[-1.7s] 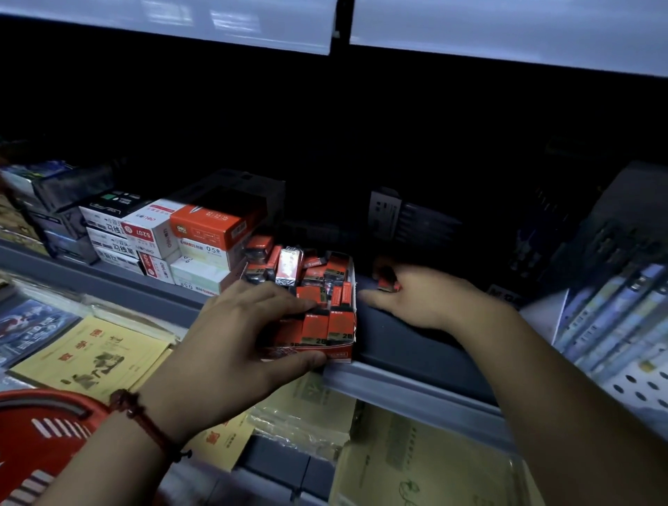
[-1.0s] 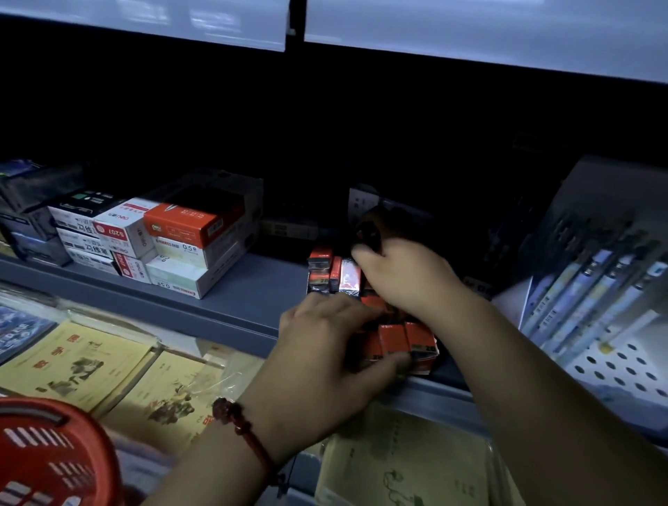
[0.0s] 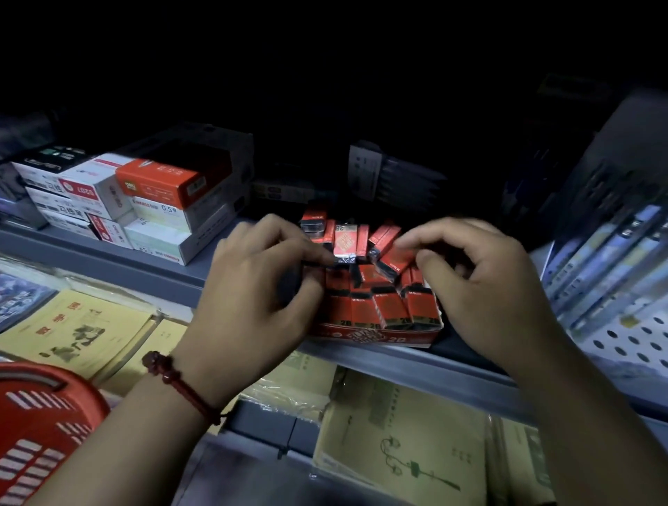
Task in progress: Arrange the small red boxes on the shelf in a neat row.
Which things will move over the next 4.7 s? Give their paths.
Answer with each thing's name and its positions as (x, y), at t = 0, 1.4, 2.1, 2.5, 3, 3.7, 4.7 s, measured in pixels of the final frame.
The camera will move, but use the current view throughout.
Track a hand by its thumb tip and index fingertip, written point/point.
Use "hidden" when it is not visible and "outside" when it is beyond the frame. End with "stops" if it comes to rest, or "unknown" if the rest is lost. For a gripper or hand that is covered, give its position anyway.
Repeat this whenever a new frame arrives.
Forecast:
small red 2B eraser box: (395, 261) (393, 247) hidden hidden hidden (390, 266) (337, 282)
small red 2B eraser box: (411, 278) (404, 261) (384, 247) (354, 261) (368, 309) stops
left hand: (315, 271)/(334, 263) (352, 273)/(371, 272) (368, 266)/(367, 250) (344, 265)/(345, 228) (362, 294)/(361, 286) (356, 282)/(363, 263) (326, 257)/(331, 248)
right hand: (422, 253)/(397, 247) (380, 269)/(407, 245) (396, 252)/(406, 260) (363, 253)/(359, 231) (368, 294)/(367, 289) (398, 272)/(385, 234) (347, 270)/(344, 253)

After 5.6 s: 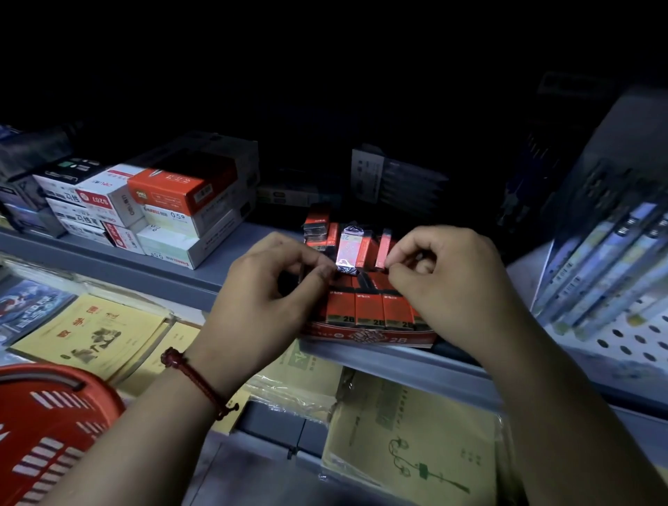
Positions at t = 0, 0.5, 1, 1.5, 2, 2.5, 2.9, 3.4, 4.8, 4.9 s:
red cardboard display tray of erasers: (367, 297) (367, 297) (367, 297) (367, 297) (367, 297) (367, 297) (347, 299) (364, 292) (367, 296) (367, 296)
small red 2B eraser box: (380, 282) (377, 280) (375, 278) (336, 255) (314, 272) (312, 301) stops
left hand: (326, 265)/(334, 269) (327, 265)/(335, 269) (326, 264)/(335, 267) (315, 245)/(318, 236) (301, 252)/(311, 246) (312, 275)/(318, 276) (341, 348)/(326, 280) (349, 333)/(340, 281) (334, 247)/(356, 234) (321, 236)/(344, 226)
right hand: (398, 267)/(387, 274) (355, 264)/(404, 291) (386, 266)/(387, 270) (354, 261)/(359, 244) (319, 264)/(316, 242) (315, 289)/(326, 287) (341, 271)/(326, 278) (361, 334)/(364, 266) (393, 252)/(390, 252) (394, 252)/(391, 253)

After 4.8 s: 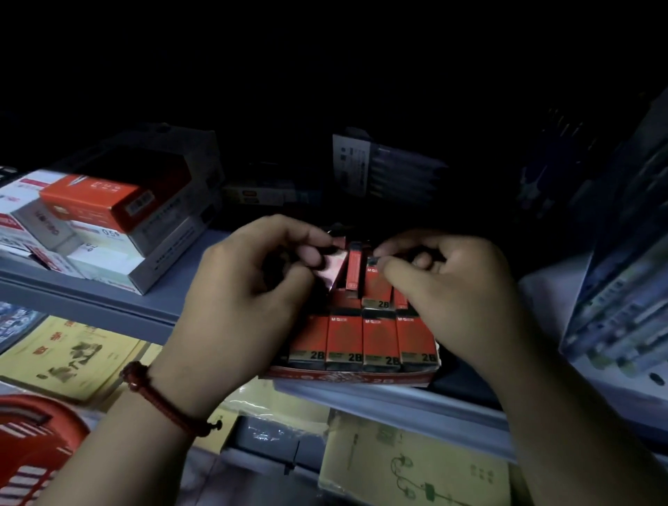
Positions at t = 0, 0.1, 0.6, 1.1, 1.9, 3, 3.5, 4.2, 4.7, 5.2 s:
small red 2B eraser box: (377, 284) (378, 284) (374, 295) (376, 298) (376, 298) (376, 298) (380, 304) (386, 295) stops
left hand: (307, 263)/(333, 246) (288, 252)/(316, 238) (264, 244)/(284, 246) (287, 260)/(325, 264) (285, 263)/(323, 270) (283, 263)/(324, 270) (283, 263)/(324, 270) (291, 266)/(327, 271) stops
right hand: (384, 263)/(378, 264) (384, 263)/(381, 265) (372, 265)/(398, 312) (371, 235)/(389, 290) (365, 243)/(393, 296) (391, 209)/(385, 276) (392, 209)/(383, 289) (373, 225)/(393, 302) (386, 229)/(390, 296) (399, 284)/(374, 291)

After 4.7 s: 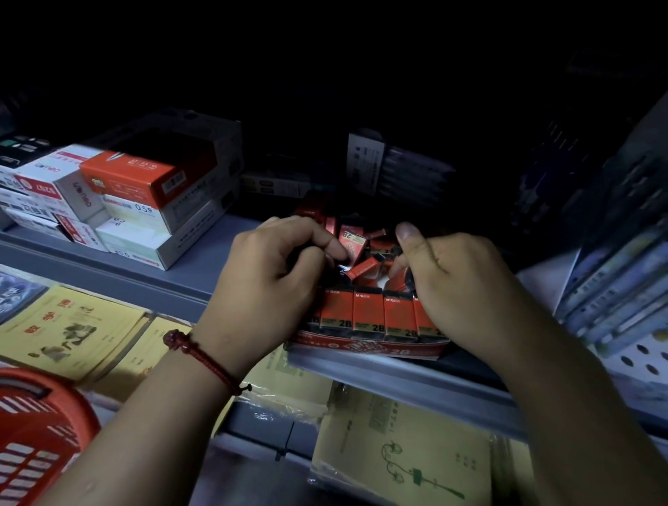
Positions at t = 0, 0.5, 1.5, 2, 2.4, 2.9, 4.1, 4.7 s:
small red 2B eraser box: hidden hidden hidden hidden (414, 279) (414, 279) (417, 260) (371, 244)
left hand: (313, 248)/(348, 254) (313, 245)/(348, 253) (312, 244)/(348, 252) (313, 245)/(350, 252) (313, 243)/(349, 252) (313, 244)/(349, 254) (312, 245)/(347, 256) (349, 255)/(358, 214)
right hand: (403, 220)/(400, 284) (410, 271)/(388, 276) (393, 250)/(390, 270) (397, 266)/(381, 277) (425, 254)/(403, 270) (425, 256)/(394, 265) (408, 259)/(413, 261) (381, 234)/(388, 229)

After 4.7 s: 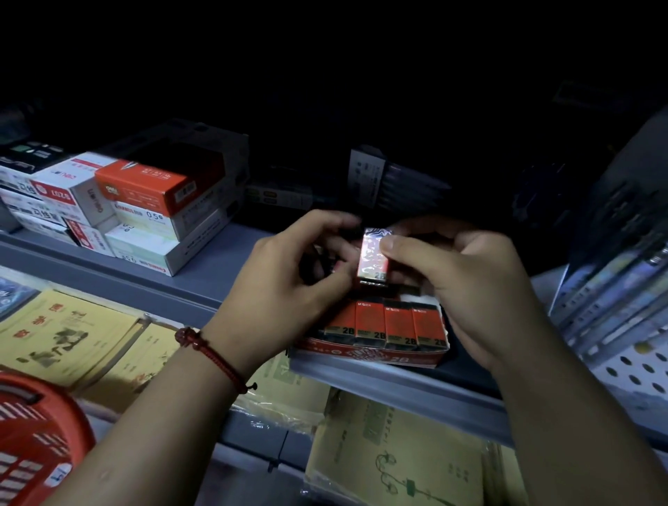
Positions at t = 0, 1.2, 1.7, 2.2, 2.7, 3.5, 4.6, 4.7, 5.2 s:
small red eraser box in shiny wrap: hidden (343, 251) (343, 253) (344, 251) (338, 239) (345, 243) (390, 280) (378, 272) (389, 249)
small red 2B eraser box: (374, 256) (416, 286) (411, 293) (412, 296) (412, 296) (412, 296) hidden hidden hidden
small red 2B eraser box: (363, 280) (363, 280) (363, 280) (363, 280) (365, 276) (413, 264) (418, 291) (417, 291) (422, 292)
left hand: (352, 266)/(362, 227) (332, 250)/(345, 232) (333, 249)/(345, 232) (338, 248)/(348, 230) (328, 236)/(333, 224) (334, 242)/(335, 227) (394, 266)/(380, 255) (382, 258)/(388, 238) (380, 258)/(360, 259)
right hand: (383, 247)/(390, 242) (422, 274)/(413, 274) (422, 278)/(415, 297) (415, 278)/(411, 288) (375, 279)/(377, 269) (421, 235)/(423, 261) (418, 269)/(402, 273) (420, 271)/(399, 273) (411, 222)/(418, 263)

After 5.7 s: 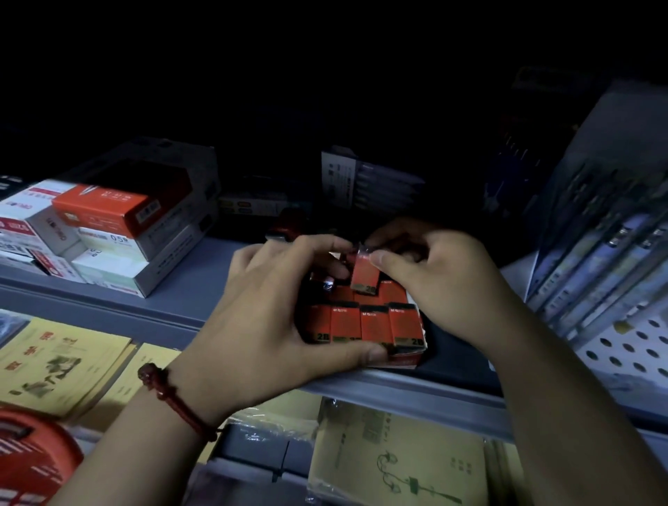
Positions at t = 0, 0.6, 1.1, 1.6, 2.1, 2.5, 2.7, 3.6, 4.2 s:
small red eraser box in shiny wrap: (365, 271) (369, 291) hidden hidden hidden hidden hidden hidden hidden
small red 2B eraser box: hidden (326, 262) (324, 268) (328, 279) (330, 263) (322, 273) (338, 273) (339, 284) (339, 291)
left hand: (384, 361)/(359, 249) (380, 360)/(341, 303) (289, 254)/(292, 260) (302, 274)/(305, 268) (306, 261)/(307, 258) (298, 248)/(303, 250) (273, 244)/(288, 242) (286, 250)/(298, 248) (251, 250)/(253, 234)
right hand: (372, 251)/(367, 252) (370, 275)/(363, 282) (333, 253)/(323, 240) (328, 280)/(323, 257) (331, 250)/(348, 255) (328, 268)/(310, 249) (341, 259)/(330, 252) (325, 255)/(320, 222) (332, 233)/(328, 236)

